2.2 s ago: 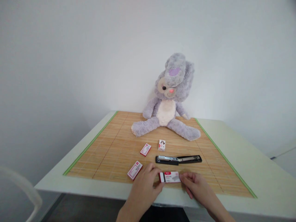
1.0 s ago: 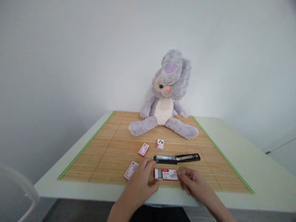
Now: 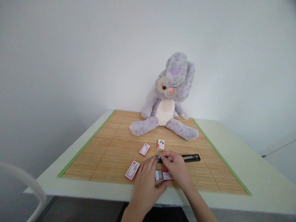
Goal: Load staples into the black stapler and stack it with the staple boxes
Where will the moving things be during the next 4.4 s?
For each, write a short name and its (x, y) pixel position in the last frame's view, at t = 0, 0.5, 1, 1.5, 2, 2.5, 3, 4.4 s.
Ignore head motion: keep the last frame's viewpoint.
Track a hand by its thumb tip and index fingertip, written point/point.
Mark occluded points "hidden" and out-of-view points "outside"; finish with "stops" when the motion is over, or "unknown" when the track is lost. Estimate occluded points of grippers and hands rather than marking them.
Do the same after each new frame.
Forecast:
black stapler: (180, 158) (180, 158) (180, 158) (180, 158) (180, 158) (180, 158) (179, 159) (166, 157)
strip of silver staples: (161, 157) (160, 164) (161, 173) (161, 173) hidden hidden hidden hidden
left hand: (165, 182)/(160, 159) (162, 181)/(161, 170) (160, 180)/(160, 173) (158, 179)/(160, 171) (159, 180)/(162, 171) (164, 180)/(162, 163) (168, 180)/(165, 162) (168, 180)/(165, 161)
right hand: (162, 156)/(162, 157) (161, 165)/(161, 168) (163, 173)/(162, 177) (169, 176)/(166, 172) (172, 180)/(169, 175) (183, 161)/(181, 152) (197, 161)/(193, 154) (164, 159)/(163, 155)

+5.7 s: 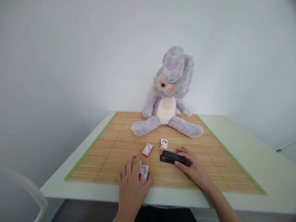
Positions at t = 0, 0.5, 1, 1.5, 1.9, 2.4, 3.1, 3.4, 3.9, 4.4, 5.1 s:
black stapler: (173, 158) (173, 158) (174, 158) (174, 159) (174, 158) (172, 160) (148, 159) (142, 158) (130, 157) stops
red and white staple box with sliding tray: (144, 173) (148, 167) (148, 166) (148, 166) (148, 166) (147, 162) (141, 162) (135, 163) (123, 163) stops
red and white staple box: (139, 168) (139, 165) (138, 163) (140, 162) (142, 162) (139, 161) (136, 160) (129, 161) (115, 162) stops
red and white staple box: (147, 150) (147, 150) (144, 148) (146, 146) (144, 148) (144, 149) (137, 148) (130, 149) (118, 149) stops
small white box with stapler picture: (164, 144) (164, 144) (164, 143) (156, 149) (150, 152) (150, 151) (143, 150) (137, 149) (125, 149) stops
left hand: (145, 173)/(140, 155) (150, 165)/(148, 153) (161, 151)/(167, 144) (151, 155)/(161, 150) (146, 157)/(147, 148) (149, 160)/(145, 151) (138, 159)/(137, 152) (131, 159)/(129, 152) (120, 159)/(117, 153) stops
right hand: (177, 162)/(177, 156) (177, 162)/(177, 157) (178, 163)/(178, 157) (178, 163)/(178, 157) (179, 162)/(178, 158) (172, 170)/(172, 163) (151, 176)/(150, 162) (145, 173)/(143, 161) (132, 172)/(132, 159) (131, 173)/(132, 160) (129, 173)/(132, 158)

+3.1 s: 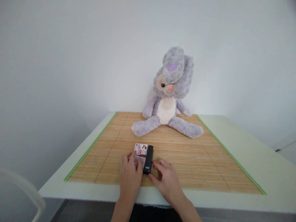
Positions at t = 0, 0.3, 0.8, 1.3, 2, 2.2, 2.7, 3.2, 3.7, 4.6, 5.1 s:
black stapler: (148, 159) (142, 159) (130, 157) stops
red and white staple box with sliding tray: (141, 162) (135, 163) (123, 163) (122, 163) stops
red and white staple box: (136, 160) (129, 161) (115, 162) (114, 162) (114, 162) (113, 164) stops
red and white staple box: (137, 149) (131, 149) (118, 149) stops
small white box with stapler picture: (143, 150) (137, 149) (125, 149) stops
left hand: (138, 159)/(137, 152) (131, 159)/(130, 153) (120, 159)/(117, 153) (119, 159)/(116, 153) (118, 158)/(116, 152) (115, 159)/(113, 151) (163, 159)/(160, 147) stops
right hand: (152, 176)/(150, 162) (145, 173)/(144, 161) (133, 172)/(133, 159) (131, 173)/(132, 160) (130, 173)/(132, 158) (141, 167)/(142, 152) (167, 160)/(171, 146) (171, 160)/(175, 147) (170, 161)/(175, 148) unknown

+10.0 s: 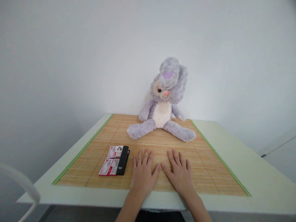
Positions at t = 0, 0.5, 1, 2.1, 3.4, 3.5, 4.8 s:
black stapler: (123, 160) (123, 160) (123, 160) (155, 154) (160, 158) (162, 157) (172, 159)
left hand: (157, 165)/(154, 152) (157, 175)/(157, 162) (156, 185)/(160, 168) (157, 182)/(159, 170) (160, 176)/(158, 160) stops

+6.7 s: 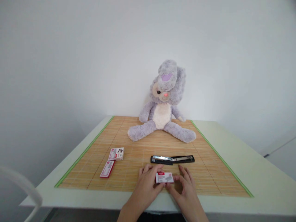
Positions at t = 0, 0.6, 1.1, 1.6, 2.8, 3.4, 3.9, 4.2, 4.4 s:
left hand: (164, 185)/(164, 168) (159, 185)/(158, 175) (156, 185)/(156, 175) (156, 186)/(156, 175) (157, 186)/(157, 175) (160, 189)/(160, 176) (155, 176)/(154, 169) (153, 169)/(152, 155) (155, 168)/(155, 159)
right hand: (170, 183)/(172, 181) (174, 184)/(170, 174) (176, 180)/(174, 169) (162, 177)/(159, 180) (180, 185)/(176, 175) (172, 186)/(168, 177) (172, 187)/(167, 173) (162, 185)/(161, 179) (160, 182)/(159, 180)

